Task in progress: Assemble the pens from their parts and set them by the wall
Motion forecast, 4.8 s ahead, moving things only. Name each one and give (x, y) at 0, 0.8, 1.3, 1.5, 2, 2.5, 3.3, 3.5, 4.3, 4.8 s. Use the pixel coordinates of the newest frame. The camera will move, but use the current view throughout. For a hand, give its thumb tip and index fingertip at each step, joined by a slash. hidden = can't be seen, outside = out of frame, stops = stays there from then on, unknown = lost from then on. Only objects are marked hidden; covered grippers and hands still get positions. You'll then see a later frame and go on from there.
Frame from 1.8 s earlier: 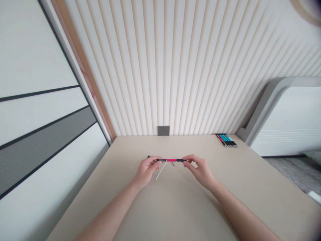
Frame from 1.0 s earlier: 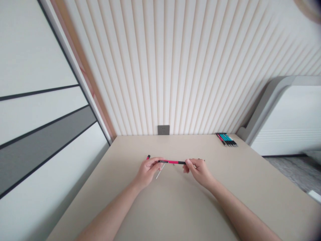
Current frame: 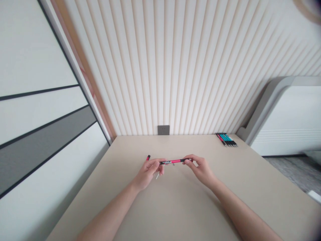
pink pen with black grip: (174, 161) (173, 161) (172, 163) (171, 161) (171, 162) (170, 158) (171, 160) (170, 159) (172, 162) (165, 161)
silver pen tip cone: hidden hidden hidden (204, 162) (204, 161) (189, 157) (186, 160) (185, 158) hidden hidden
left hand: (159, 163)/(167, 161) (162, 164)/(165, 159) (162, 164)/(165, 162) (162, 163)/(164, 160) (161, 163)/(164, 160) (159, 161)/(162, 157) (160, 163)/(164, 159) (159, 162)/(163, 158) (161, 163)/(163, 161) (166, 161)/(158, 148)
right hand: (185, 161)/(183, 162) (185, 162)/(183, 161) (186, 160)/(184, 168) (202, 148)/(199, 148) (206, 160)/(204, 159) (191, 156)/(189, 155) (188, 156)/(186, 168) (185, 161)/(183, 155) (186, 161)/(188, 173) (172, 176)/(173, 186)

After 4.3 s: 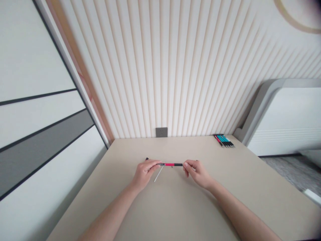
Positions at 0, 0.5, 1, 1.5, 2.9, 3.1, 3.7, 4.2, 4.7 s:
pink pen with black grip: (170, 165) (163, 164) (170, 177) (170, 175) (180, 158) (176, 155) (183, 159) (180, 160) (178, 159)
silver pen tip cone: hidden hidden (171, 199) (171, 195) (178, 172) (175, 169) (179, 172) stops
left hand: (159, 166)/(162, 164) (164, 164)/(157, 151) (172, 175)/(164, 155) (172, 175)/(171, 159) (167, 170)/(170, 174) (166, 169)/(171, 173) (168, 172)/(171, 177) stops
right hand: (184, 164)/(186, 176) (171, 179)/(172, 189) (173, 177)/(173, 155) (169, 182)/(170, 158) (180, 145)/(180, 158) (180, 144)/(174, 153) (183, 143)/(185, 156) (179, 146)/(179, 156) (179, 145)/(173, 149)

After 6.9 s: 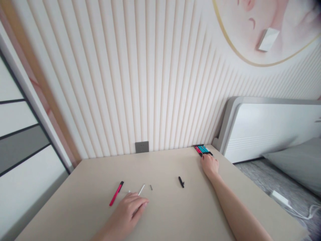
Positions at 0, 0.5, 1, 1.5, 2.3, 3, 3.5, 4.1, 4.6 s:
pink pen barrel with black clip: (116, 193) (116, 193) (116, 193) (116, 193) (116, 193) (117, 191) (134, 186) (140, 190) (142, 193)
small white pen clicker piece: (128, 191) (128, 191) (128, 191) (128, 191) (128, 191) (141, 190) (152, 188) hidden hidden
left hand: (145, 204)/(150, 206) (145, 205)/(150, 206) (145, 206)/(149, 208) (146, 206)/(150, 209) (111, 184)/(114, 184) (119, 189)/(121, 188) (132, 185)/(133, 187) (137, 190)/(138, 189) (138, 196)/(139, 195)
right hand: (204, 157)/(202, 159) (204, 157)/(203, 158) (203, 157)/(202, 157) (204, 157)/(202, 157) (181, 166)/(178, 164) (130, 195)/(130, 199) (151, 193)/(149, 186) (149, 196)/(145, 194) (153, 189)/(150, 191)

